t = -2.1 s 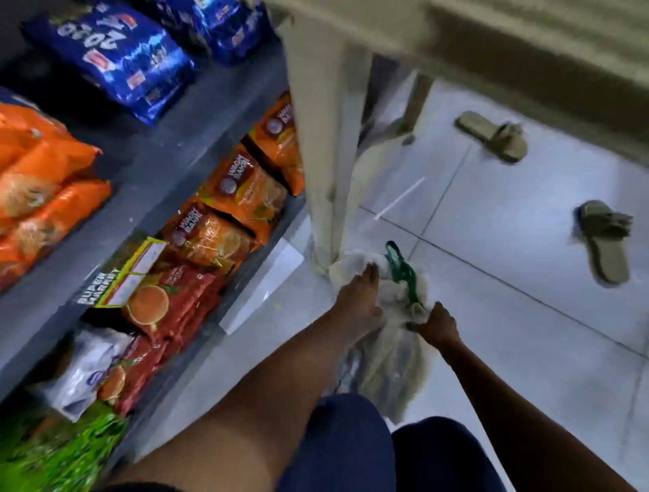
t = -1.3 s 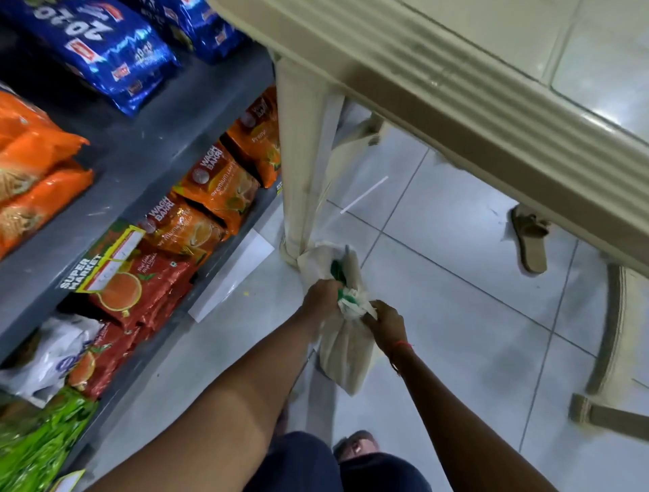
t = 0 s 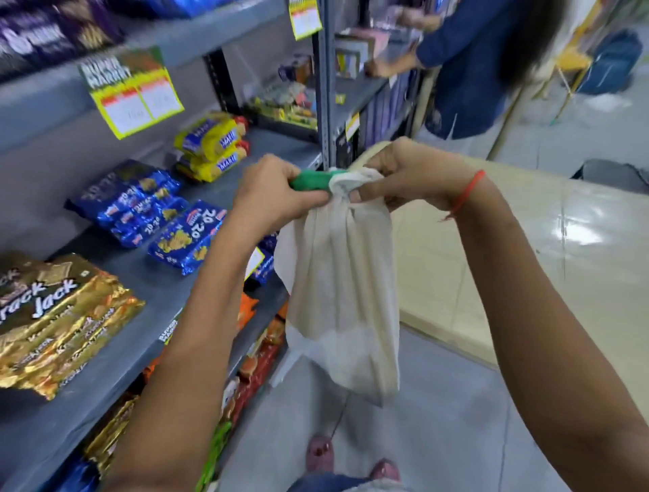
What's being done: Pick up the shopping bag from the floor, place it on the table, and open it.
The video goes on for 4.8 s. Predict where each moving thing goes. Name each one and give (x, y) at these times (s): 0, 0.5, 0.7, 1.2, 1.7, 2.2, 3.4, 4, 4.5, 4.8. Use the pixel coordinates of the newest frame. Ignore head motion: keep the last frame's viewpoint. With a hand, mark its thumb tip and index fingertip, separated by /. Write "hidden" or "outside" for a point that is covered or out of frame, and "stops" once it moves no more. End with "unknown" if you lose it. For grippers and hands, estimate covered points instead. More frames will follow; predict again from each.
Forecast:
white cloth bag with green handles: (343, 289) (378, 174) (384, 169) (362, 234) (365, 231) (379, 214) (376, 218) (375, 221) (378, 218) (374, 222)
left hand: (332, 188)/(311, 196) (373, 88)/(359, 102) (376, 108)/(359, 119) (361, 214)/(360, 206) (388, 239)/(367, 215) (391, 205)/(373, 205) (363, 206)/(350, 199) (343, 220)/(329, 202) (328, 204)/(316, 205) (360, 200)/(355, 190)
right hand: (356, 193)/(363, 190) (391, 87)/(395, 87) (392, 102)/(396, 102) (387, 209)/(386, 199) (391, 207)/(394, 204) (410, 197)/(409, 193) (401, 204)/(404, 192) (416, 196)/(421, 179) (429, 169)/(439, 163) (384, 213)/(389, 209)

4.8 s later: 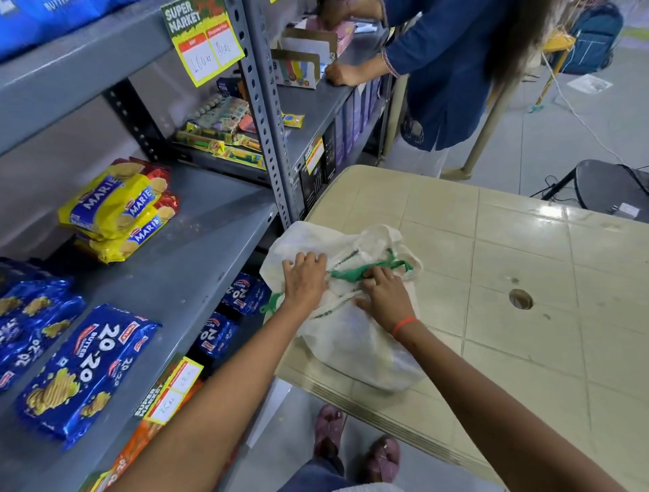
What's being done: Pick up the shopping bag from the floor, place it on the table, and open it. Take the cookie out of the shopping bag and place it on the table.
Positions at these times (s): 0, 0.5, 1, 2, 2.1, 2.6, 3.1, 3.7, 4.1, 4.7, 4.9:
blue 20-20 cookie packet: hidden (356, 288) (356, 288) (356, 288) (356, 288) (351, 294) (416, 332) (506, 346) (495, 343) (487, 342) (487, 342)
yellow and red Marie biscuit packet: hidden hidden hidden (393, 317) (393, 317) (393, 317) (393, 317) (393, 317) (393, 317) (386, 303) (382, 296)
left hand: (327, 275)/(320, 258) (331, 269)/(335, 253) (318, 254)/(327, 256) (294, 295)/(312, 243) (303, 291)/(317, 245) (346, 303)/(324, 307) (379, 313)/(371, 325) (477, 343)/(475, 331) (461, 325)/(455, 305) (384, 308)/(363, 303) (379, 304)/(367, 298)
right hand: (358, 294)/(365, 284) (402, 300)/(409, 295) (382, 271)/(382, 263) (357, 352)/(396, 300) (357, 361)/(393, 307) (352, 295)/(367, 303) (402, 324)/(400, 334) (502, 349)/(505, 337) (482, 329)/(493, 312) (392, 304)/(404, 305) (383, 289)/(398, 283)

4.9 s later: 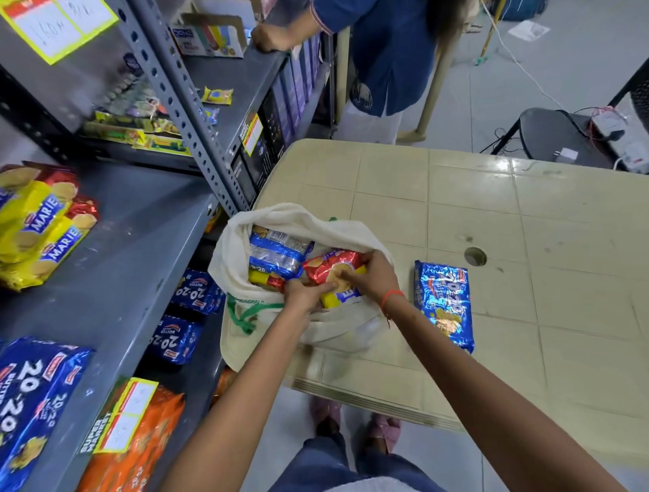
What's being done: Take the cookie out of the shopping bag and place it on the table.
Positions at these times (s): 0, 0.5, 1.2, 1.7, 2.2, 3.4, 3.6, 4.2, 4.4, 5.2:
yellow and red Marie biscuit packet: (337, 278) (310, 277) (501, 301) (525, 319) stops
blue 20-20 cookie packet: (279, 253) (279, 253) (279, 253) (279, 253) (279, 253) (462, 268) (546, 265) (617, 308) (608, 324) (593, 335)
left hand: (336, 287)/(324, 282) (316, 275)/(288, 254) (489, 291)/(481, 275) (512, 312)/(508, 290) (328, 267)/(314, 257) (457, 287)/(449, 277) (557, 264)/(548, 267) (601, 305)/(609, 306) (594, 331)/(588, 322) (415, 265)/(404, 250)
right hand: (337, 271)/(353, 261) (342, 228)/(331, 237) (523, 285)/(519, 293) (548, 301)/(552, 295) (347, 251)/(345, 248) (469, 266)/(460, 272) (546, 276)/(545, 257) (643, 314)/(641, 313) (632, 331)/(625, 324) (442, 251)/(443, 247)

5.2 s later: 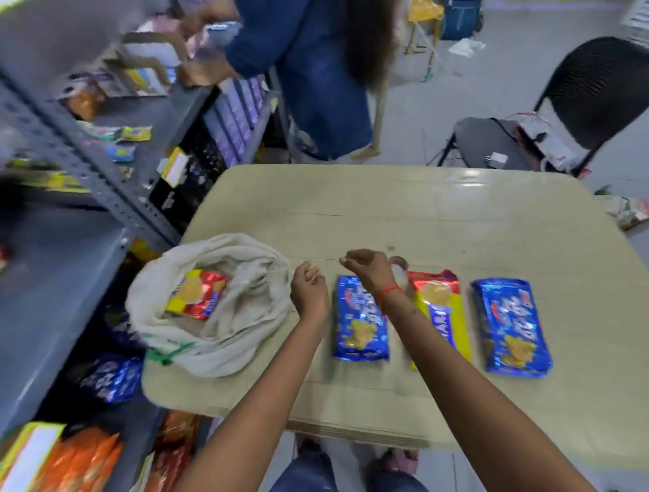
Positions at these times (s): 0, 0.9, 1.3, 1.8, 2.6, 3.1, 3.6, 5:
blue 20-20 cookie packet: (510, 327) (510, 327) (510, 327) (510, 327) (510, 327) (509, 322) (387, 298) (355, 316)
yellow and red Marie biscuit packet: (197, 294) (190, 288) (264, 278) (524, 300) (612, 327) (608, 329) (608, 329) (545, 295)
left hand: (318, 280)/(311, 266) (176, 290)/(179, 297) (257, 271)/(269, 278) (517, 307)/(509, 300) (563, 319)/(542, 297) (503, 324)/(493, 308) (374, 294)/(360, 287) (546, 316)/(525, 297)
right hand: (342, 263)/(348, 259) (184, 275)/(216, 267) (277, 266)/(282, 265) (549, 298)/(544, 291) (611, 318)/(613, 303) (536, 323)/(531, 312) (409, 304)/(405, 291) (559, 315)/(554, 305)

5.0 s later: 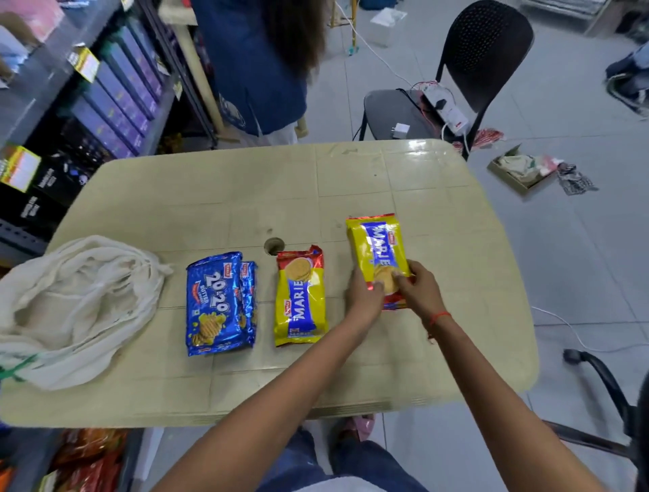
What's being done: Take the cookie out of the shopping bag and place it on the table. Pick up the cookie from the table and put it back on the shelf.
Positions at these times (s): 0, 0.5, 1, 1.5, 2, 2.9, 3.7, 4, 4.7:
blue 20-20 cookie packet: (244, 305) (244, 305) (244, 305) (244, 305) (244, 305) (244, 305) (244, 305) (231, 318) (231, 308)
yellow and red Marie biscuit packet: (300, 295) (300, 295) (293, 326) (253, 269) outside outside outside stops
blue 20-20 cookie packet: (215, 303) (215, 303) (215, 303) (215, 303) (215, 303) (215, 303) (215, 303) (222, 301) (237, 295)
yellow and red Marie biscuit packet: (379, 259) (294, 282) (301, 286) (252, 230) outside outside outside stops
left hand: (378, 279)/(368, 263) (282, 300)/(277, 289) (302, 240)/(290, 259) (198, 215)/(219, 240) outside outside (20, 293)/(49, 305) (190, 268)/(178, 275) (209, 268)/(206, 273)
right hand: (396, 275)/(397, 267) (302, 299)/(314, 284) (291, 317)/(291, 322) (272, 220)/(272, 240) outside outside (51, 259)/(64, 270) (217, 267)/(229, 267) (218, 302)/(227, 310)

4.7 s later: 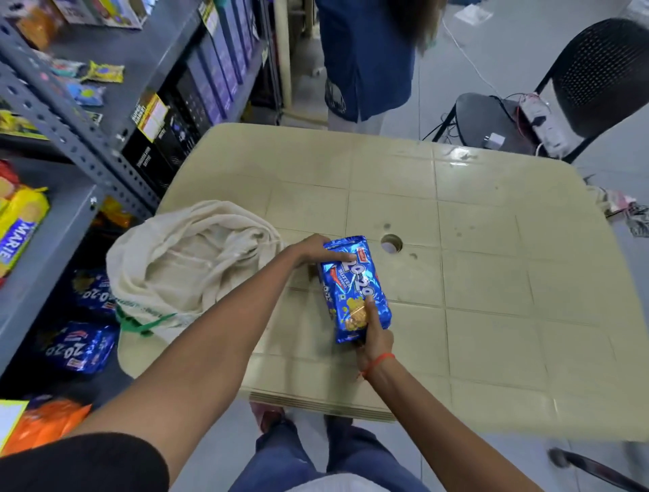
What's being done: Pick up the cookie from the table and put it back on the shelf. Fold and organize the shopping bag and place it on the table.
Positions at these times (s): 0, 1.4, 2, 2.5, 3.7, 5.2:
white cloth bag with green handles: (191, 266) (191, 266) (191, 266) (191, 266) (201, 276) (256, 203)
blue 20-20 cookie packet: (343, 298) outside outside outside outside hidden
yellow and red Marie biscuit packet: (18, 233) (18, 233) (18, 233) outside outside hidden
blue 20-20 cookie packet: (355, 287) outside outside outside outside hidden
yellow and red Marie biscuit packet: (5, 193) (5, 193) (5, 193) outside outside outside
left hand: (352, 259)/(339, 262) outside outside outside (178, 236)/(171, 239) (97, 69)/(112, 81)
right hand: (360, 295)/(357, 303) outside outside outside (270, 261)/(275, 268) (422, 162)/(418, 157)

